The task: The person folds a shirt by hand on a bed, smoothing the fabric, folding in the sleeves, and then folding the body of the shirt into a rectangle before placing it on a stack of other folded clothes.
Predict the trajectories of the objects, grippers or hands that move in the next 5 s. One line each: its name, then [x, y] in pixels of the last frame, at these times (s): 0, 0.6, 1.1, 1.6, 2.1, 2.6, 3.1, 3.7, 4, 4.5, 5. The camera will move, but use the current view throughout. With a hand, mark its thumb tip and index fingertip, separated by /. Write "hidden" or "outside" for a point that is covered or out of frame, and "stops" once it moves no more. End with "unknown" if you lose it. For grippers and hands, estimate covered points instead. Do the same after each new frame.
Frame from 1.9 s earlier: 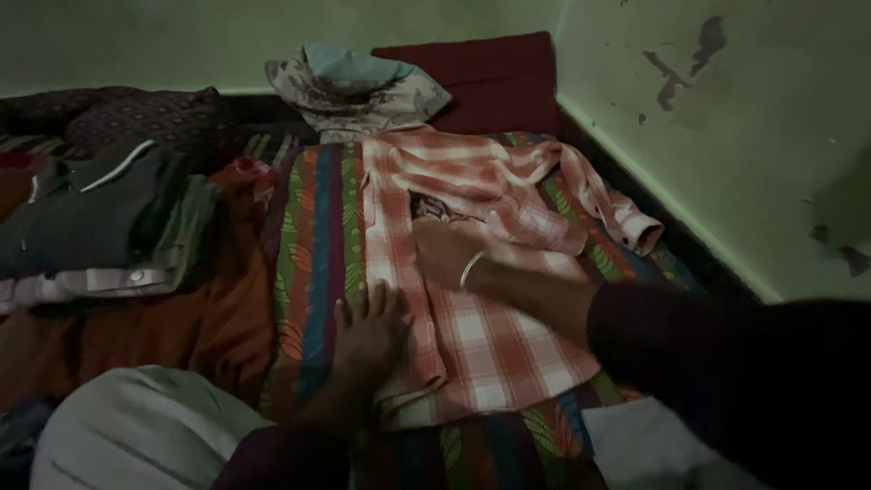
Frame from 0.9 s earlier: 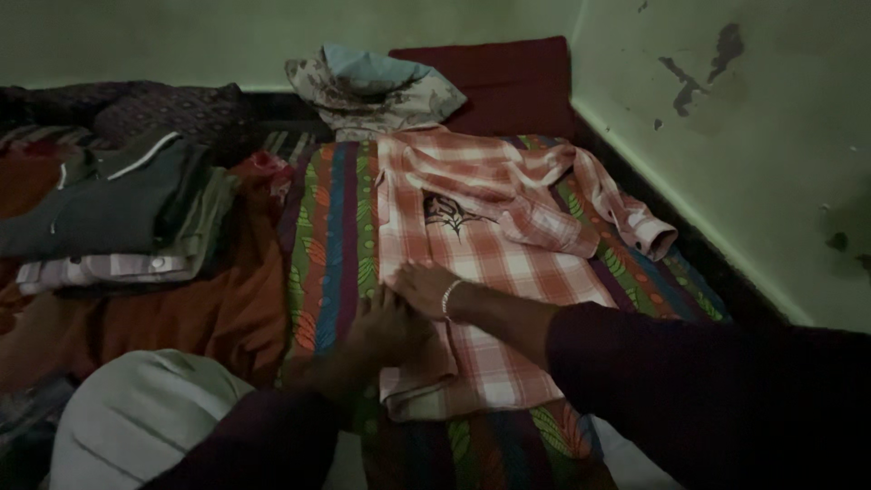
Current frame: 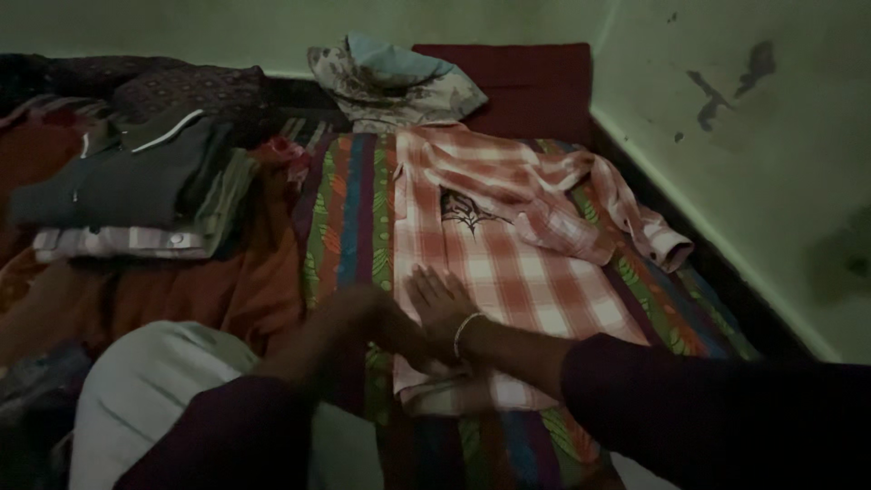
left hand: [408, 351]/[400, 328] [387, 356]/[381, 351] [414, 270]/[413, 246] [410, 230]/[409, 213] [419, 216]/[415, 202] [411, 242]/[409, 212] [403, 278]/[406, 247] [405, 289]/[396, 257] [405, 298]/[397, 265] [401, 294]/[398, 272] [403, 305]/[398, 263]
right hand: [410, 320]/[407, 275] [407, 366]/[420, 303] [422, 319]/[416, 304] [407, 252]/[407, 231] [407, 233]/[407, 207] [415, 259]/[424, 218] [403, 295]/[415, 247] [441, 339]/[416, 301] [431, 328]/[430, 315] [399, 296]/[408, 263] [413, 326]/[413, 281]

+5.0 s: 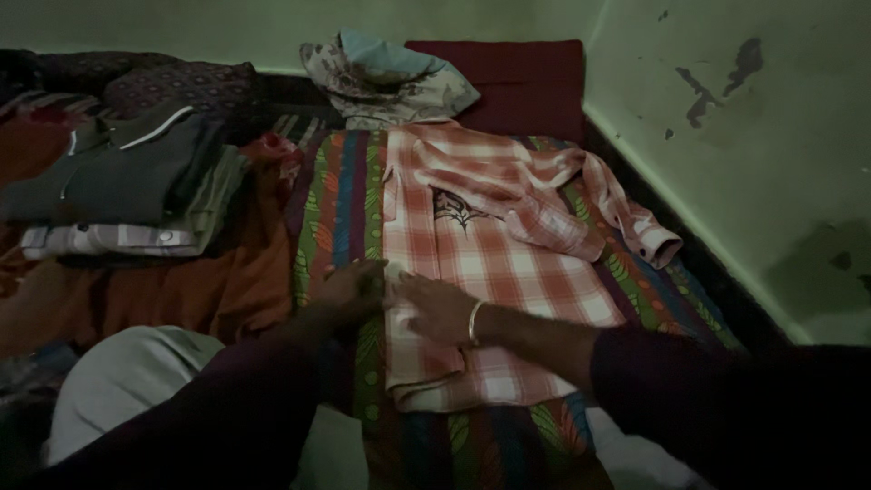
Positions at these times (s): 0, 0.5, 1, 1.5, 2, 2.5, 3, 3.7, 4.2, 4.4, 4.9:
left hand: [390, 304]/[385, 261] [397, 300]/[388, 263] [403, 282]/[397, 253] [391, 257]/[387, 242] [402, 244]/[389, 228] [395, 230]/[386, 207] [396, 227]/[389, 204] [404, 236]/[386, 204] [410, 265]/[391, 233] [413, 276]/[398, 240] [423, 303]/[407, 259]
right hand: [401, 326]/[400, 279] [403, 236]/[393, 214] [383, 232]/[382, 201] [381, 217]/[380, 190] [382, 177]/[392, 164] [389, 184]/[379, 171] [376, 164]/[374, 146] [383, 189]/[394, 176] [406, 255]/[412, 225] [416, 277]/[421, 240] [525, 201]/[528, 188]

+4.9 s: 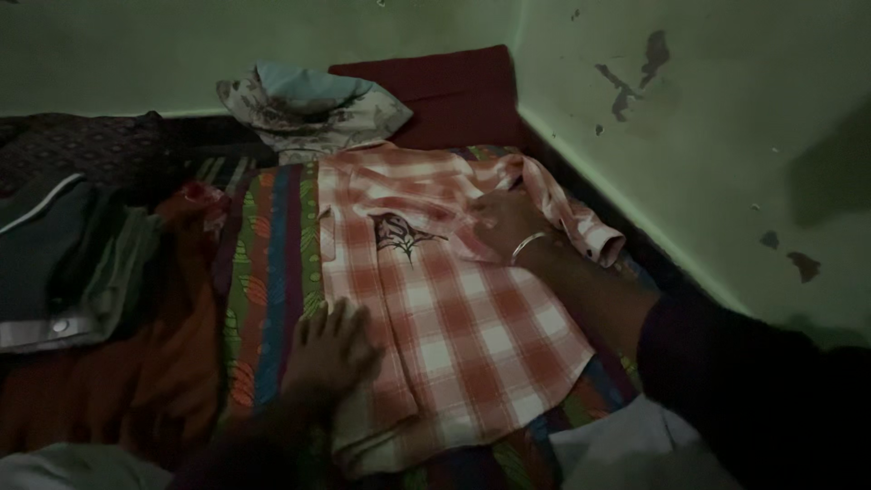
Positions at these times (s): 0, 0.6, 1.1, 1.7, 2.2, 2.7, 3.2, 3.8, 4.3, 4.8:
left hand: [380, 350]/[358, 304] [394, 373]/[391, 332] [398, 375]/[399, 344] [401, 362]/[399, 331] [351, 296]/[364, 297] [347, 282]/[366, 291] [367, 324]/[380, 326] [360, 336]/[345, 312] [376, 369]/[367, 354] [368, 357]/[355, 340]
right hand: [471, 229]/[473, 213] [513, 227]/[529, 209] [522, 216]/[540, 208] [478, 184]/[471, 157] [410, 262]/[367, 245] [366, 343]/[349, 310] [403, 285]/[417, 274] [392, 328]/[396, 331] [381, 363]/[385, 347] [386, 362]/[384, 345]

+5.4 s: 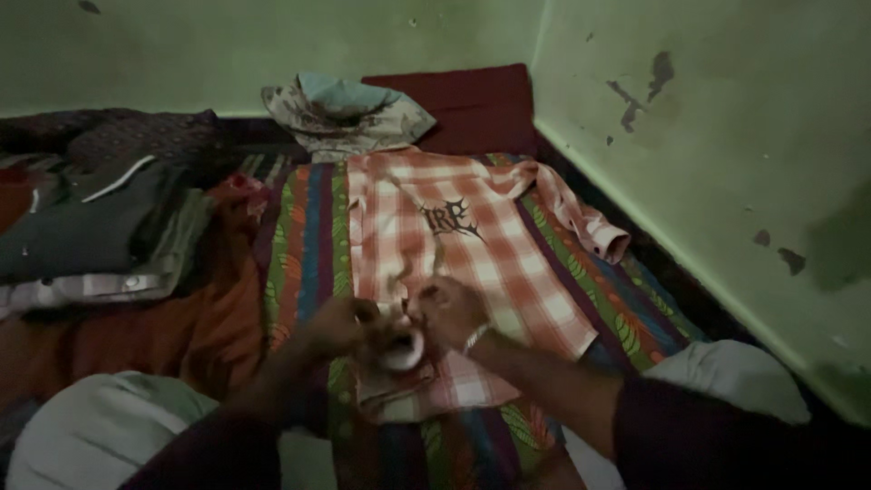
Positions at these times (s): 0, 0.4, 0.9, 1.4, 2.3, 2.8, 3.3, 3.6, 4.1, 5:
left hand: [392, 320]/[378, 333] [374, 266]/[359, 258] [377, 223]/[371, 234] [364, 237]/[350, 248] [366, 345]/[387, 315] [400, 325]/[362, 336] [397, 330]/[365, 313] [394, 340]/[353, 311] [411, 331]/[401, 333] [425, 348]/[409, 357]
right hand: [418, 300]/[423, 298] [430, 251]/[436, 258] [426, 217]/[414, 238] [435, 242]/[437, 240] [418, 267]/[439, 255] [415, 302]/[420, 307] [419, 328]/[419, 317] [423, 334]/[427, 306] [411, 303]/[403, 295] [385, 314]/[373, 286]

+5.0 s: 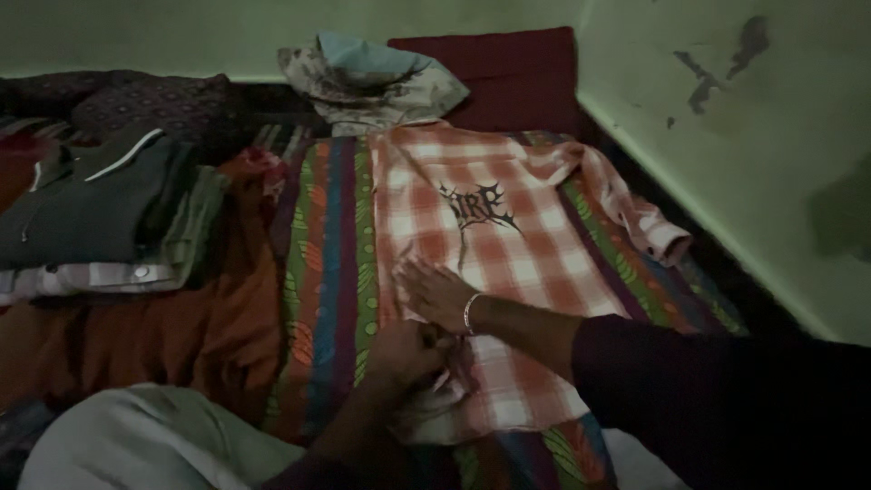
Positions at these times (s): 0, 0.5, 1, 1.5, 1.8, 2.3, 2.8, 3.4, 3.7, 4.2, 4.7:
left hand: [452, 347]/[433, 354] [443, 323]/[435, 329] [444, 310]/[420, 263] [422, 283]/[418, 255] [438, 271]/[440, 247] [419, 254]/[405, 223] [409, 251]/[390, 224] [411, 251]/[391, 223] [410, 253]/[392, 223] [414, 259]/[397, 227] [409, 261]/[400, 231]
right hand: [408, 304]/[397, 273] [403, 271]/[400, 237] [408, 252]/[398, 227] [419, 218]/[414, 194] [431, 211]/[415, 191] [401, 220]/[389, 206] [397, 186]/[392, 173] [407, 188]/[392, 182] [405, 189]/[381, 188] [428, 213]/[432, 194] [416, 258]/[424, 225]

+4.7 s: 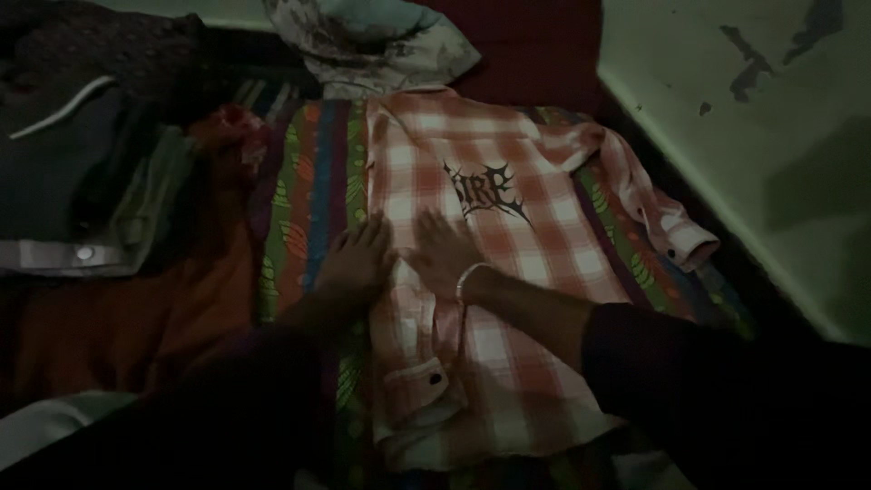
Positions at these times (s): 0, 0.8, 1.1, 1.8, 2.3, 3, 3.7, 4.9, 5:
orange and white plaid shirt: [497, 259] [485, 252] [486, 254] [482, 259] [487, 259] [489, 260] [486, 253] [476, 258] [476, 256]
left hand: [394, 254]/[385, 219] [386, 319]/[393, 277] [403, 342]/[400, 300] [441, 333]/[424, 290] [437, 326]/[423, 324] [402, 330]/[388, 316] [403, 327]/[385, 302] [484, 321]/[470, 272] [484, 317]/[474, 277]
right hand: [402, 252]/[412, 213] [421, 293]/[429, 253] [403, 323]/[413, 280] [479, 331]/[493, 286] [503, 311]/[537, 279] [511, 332]/[523, 299] [432, 353]/[429, 311] [595, 269]/[602, 272] [623, 242]/[639, 235]

